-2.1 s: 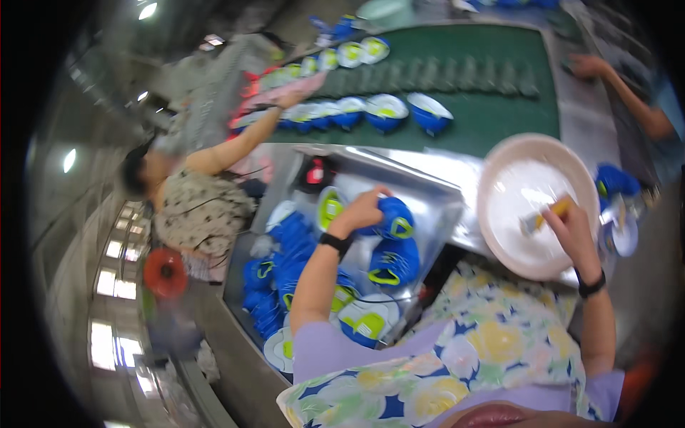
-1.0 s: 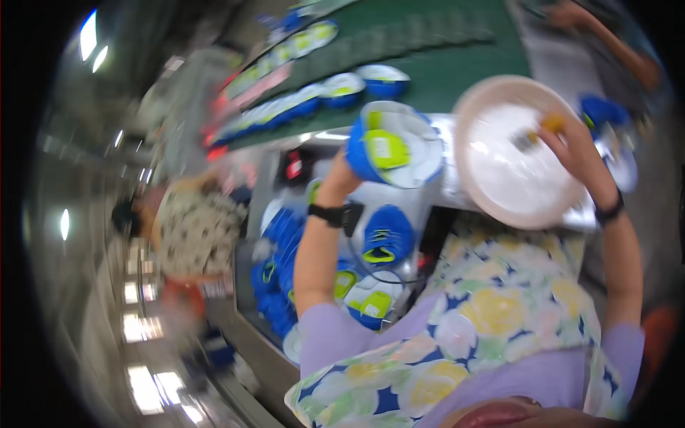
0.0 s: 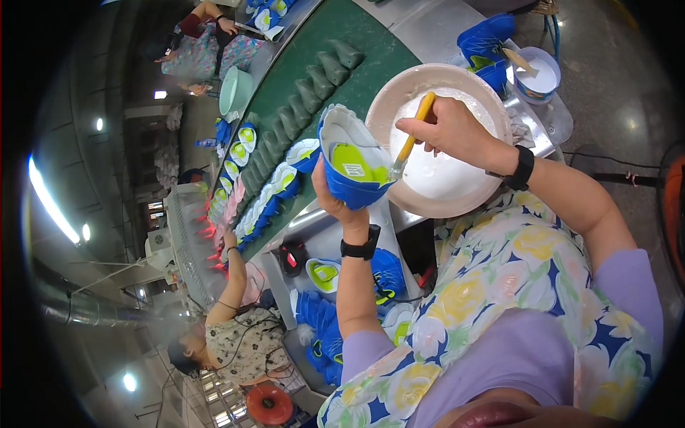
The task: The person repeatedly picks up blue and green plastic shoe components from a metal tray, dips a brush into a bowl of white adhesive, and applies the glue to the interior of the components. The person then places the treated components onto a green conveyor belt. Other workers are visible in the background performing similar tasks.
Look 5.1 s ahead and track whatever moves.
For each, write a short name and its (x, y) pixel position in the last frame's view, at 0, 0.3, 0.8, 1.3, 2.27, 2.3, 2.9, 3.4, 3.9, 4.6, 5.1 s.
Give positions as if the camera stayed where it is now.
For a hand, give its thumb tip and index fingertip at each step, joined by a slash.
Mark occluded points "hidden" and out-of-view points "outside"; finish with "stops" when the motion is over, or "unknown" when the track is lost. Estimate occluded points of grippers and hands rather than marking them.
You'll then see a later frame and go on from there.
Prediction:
yellow-handled glue brush: (412, 134) (411, 118) (407, 128) (420, 128) (454, 126) (459, 120) (423, 159) (421, 105) (422, 101) (415, 112) (445, 101)
blue and green shoe upper: (354, 158) (362, 173) (391, 187) (375, 183) (310, 143) stops
blue and green shoe upper: (386, 275) (386, 275) (386, 275) (386, 275) (386, 275) (386, 275) (374, 256) (356, 194) (371, 153) (396, 174) (407, 170)
left hand: (340, 175)/(321, 159) (345, 181)/(348, 165) (353, 186)/(380, 169) (337, 174)/(350, 154) (315, 179)/(310, 173) (314, 182)/(309, 174) (365, 269)/(364, 254) (334, 209)/(329, 191) (351, 175)/(342, 153) (361, 169)/(387, 158) (359, 166)/(381, 149)
right hand: (403, 125)/(418, 130) (409, 121)/(412, 112) (405, 146)/(407, 130) (410, 137)/(413, 123) (453, 107)/(456, 108) (458, 102)/(460, 103) (421, 169)/(426, 158) (419, 111)/(421, 99) (410, 94)/(429, 91) (419, 120)/(416, 106) (435, 110)/(444, 103)

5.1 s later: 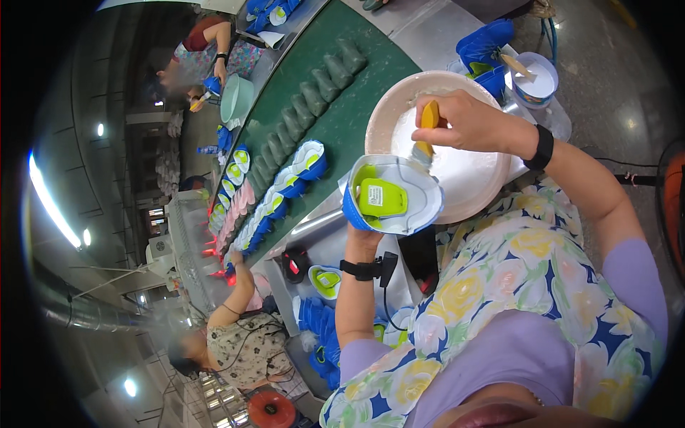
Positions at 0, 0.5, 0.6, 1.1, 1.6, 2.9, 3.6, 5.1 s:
yellow-handled glue brush: (426, 131) (400, 119) (412, 117) (445, 129) (469, 120) (451, 139) (443, 100) (438, 96)
blue and green shoe upper: (393, 195) (390, 191) (380, 182) (326, 139) (319, 138) stops
blue and green shoe upper: (325, 281) (325, 281) (325, 281) (325, 281) hidden (367, 226) (378, 152) (414, 173)
left hand: (351, 189)/(372, 171) (347, 187)/(359, 166) (342, 186)/(352, 167) (336, 148)/(332, 141) (296, 223)/(277, 227) (358, 229)/(349, 220) (346, 167)/(351, 147) (370, 165)/(384, 146)
right hand: (416, 141)/(426, 131) (398, 130)/(405, 111) (402, 128)/(416, 115) (445, 119)/(454, 116) (467, 101)/(473, 105) (448, 153)/(448, 141) (434, 96)/(450, 92) (432, 111)/(439, 98)

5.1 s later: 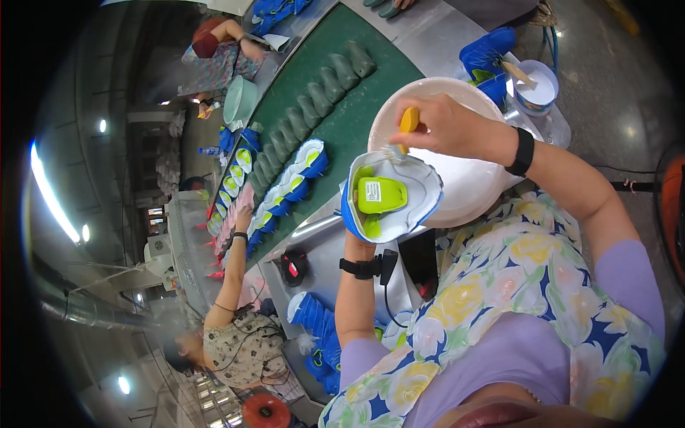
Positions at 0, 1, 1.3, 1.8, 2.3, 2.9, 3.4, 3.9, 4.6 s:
yellow-handled glue brush: (406, 128) (454, 133) (467, 130) (453, 154) (446, 140) (441, 124) (429, 106) (434, 117) (440, 118)
blue and green shoe upper: (391, 196) (326, 156) (315, 149) stops
blue and green shoe upper: hidden hidden hidden (342, 257) (396, 226) (353, 213) (375, 163) (370, 154) (407, 180)
blue and green shoe upper: hidden hidden (295, 307) (295, 259) (312, 253) stops
blue and green shoe upper: hidden hidden hidden (319, 311) (332, 278) stops
left hand: (350, 189)/(364, 170) (338, 160)/(325, 155) (287, 259)/(272, 268) (333, 270)/(321, 272) (401, 255)/(396, 237) (332, 217)/(332, 204) (350, 176)/(346, 156) (352, 165)/(346, 151) (366, 174)/(384, 160)
right hand: (399, 144)/(407, 130) (452, 118)/(459, 116) (463, 114)/(469, 115) (448, 138)/(455, 137) (443, 141)/(447, 137) (440, 134)/(441, 120) (420, 110)/(437, 105) (428, 117)/(434, 112) (434, 128)/(436, 116)

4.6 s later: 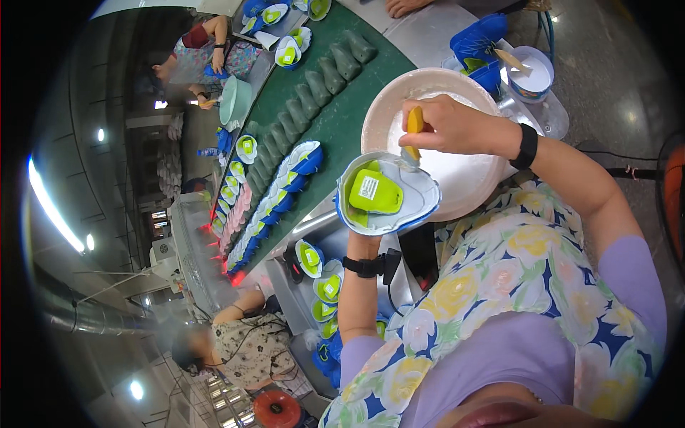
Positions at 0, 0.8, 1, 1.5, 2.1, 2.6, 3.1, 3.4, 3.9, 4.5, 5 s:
yellow-handled glue brush: (413, 134) (391, 107) (410, 122) (441, 126) (452, 120) (461, 131) (431, 143) (435, 163) (401, 105) (432, 120) (425, 110)
blue and green shoe upper: (387, 194) (377, 186) (356, 168) (325, 133) (319, 133) stops
blue and green shoe upper: (309, 258) (309, 258) (309, 258) (309, 258) (309, 258) (326, 249) (367, 227) (368, 230) (379, 182) (372, 146) (396, 169)
left hand: (349, 187)/(368, 170) (339, 181)/(352, 161) (342, 180)/(341, 164) (335, 149)/(328, 149) (310, 165)/(306, 184) (327, 253)/(321, 268) (393, 249)/(380, 237) (364, 225)/(351, 217) (339, 181)/(347, 168) (350, 172)/(337, 156) (364, 172)/(389, 165)
right hand: (407, 145)/(410, 131) (385, 115)/(401, 104) (399, 117)/(418, 118) (440, 112)/(447, 112) (451, 106)/(458, 105) (457, 113)/(462, 116) (430, 148)/(432, 137) (437, 170)/(435, 158) (403, 111)/(404, 97) (421, 112)/(439, 117) (428, 124)/(426, 109)

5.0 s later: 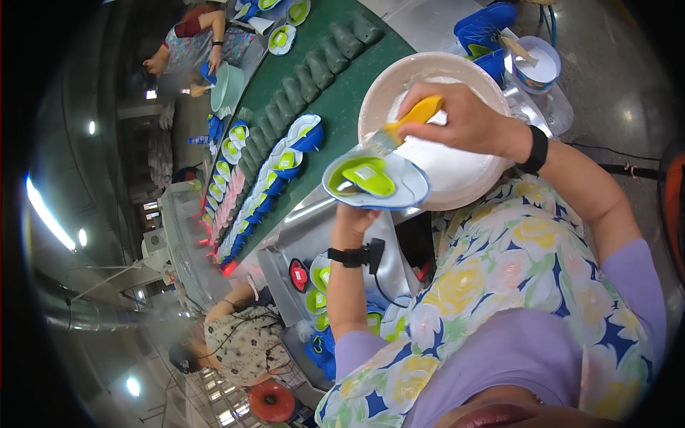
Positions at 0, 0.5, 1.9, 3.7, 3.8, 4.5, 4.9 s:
yellow-handled glue brush: (401, 126) (417, 119) (463, 103) (424, 78) (421, 78) (443, 95) (447, 86)
blue and green shoe upper: (376, 180) (393, 178) (327, 117) stops
blue and green shoe upper: (321, 273) (321, 273) (321, 273) (379, 176) (383, 174) (383, 131) (377, 141)
left hand: (345, 180)/(370, 171) (358, 172)/(376, 159) (332, 139)/(321, 135) (338, 171)/(347, 153) (340, 167)/(349, 149) (363, 152)/(340, 137) (356, 141)/(348, 128)
right hand: (404, 141)/(402, 124) (411, 127)/(416, 112) (461, 87)/(466, 87) (425, 86)/(421, 69) (422, 87)/(419, 70) (433, 89)/(449, 92) (440, 92)/(449, 86)

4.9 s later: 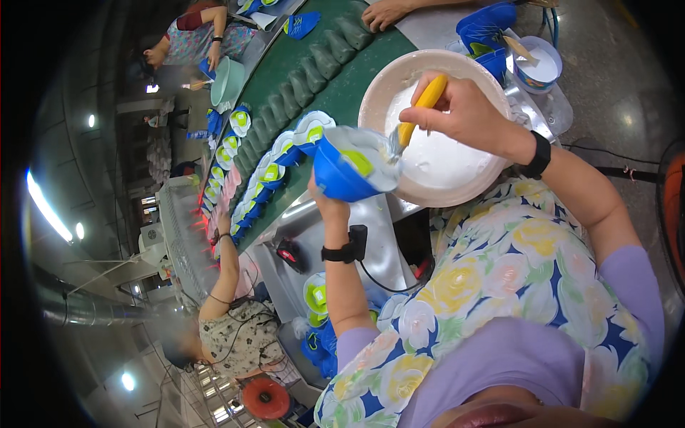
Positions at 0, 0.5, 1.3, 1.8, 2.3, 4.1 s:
yellow-handled glue brush: (415, 114) (407, 118) (440, 102) (455, 101) (467, 91) (432, 82)
blue and green shoe upper: (312, 129) (312, 129) (312, 129) (312, 129) (300, 129) (299, 134)
blue and green shoe upper: (353, 164) (398, 174) (357, 148) (340, 108) (331, 116) (331, 116)
blue and green shoe upper: (317, 293) (317, 293) (317, 293) (317, 293) (317, 293) (389, 179)
left hand: (336, 163)/(329, 149) (380, 172)/(402, 167) (331, 159)/(338, 144) (340, 125)/(328, 116) (325, 133)/(322, 131) (343, 176)/(352, 157)
right hand: (406, 122)/(419, 114) (398, 140)/(402, 125) (444, 108)/(446, 97) (459, 92)/(461, 86) (469, 76)/(468, 74) (437, 88)/(431, 76)

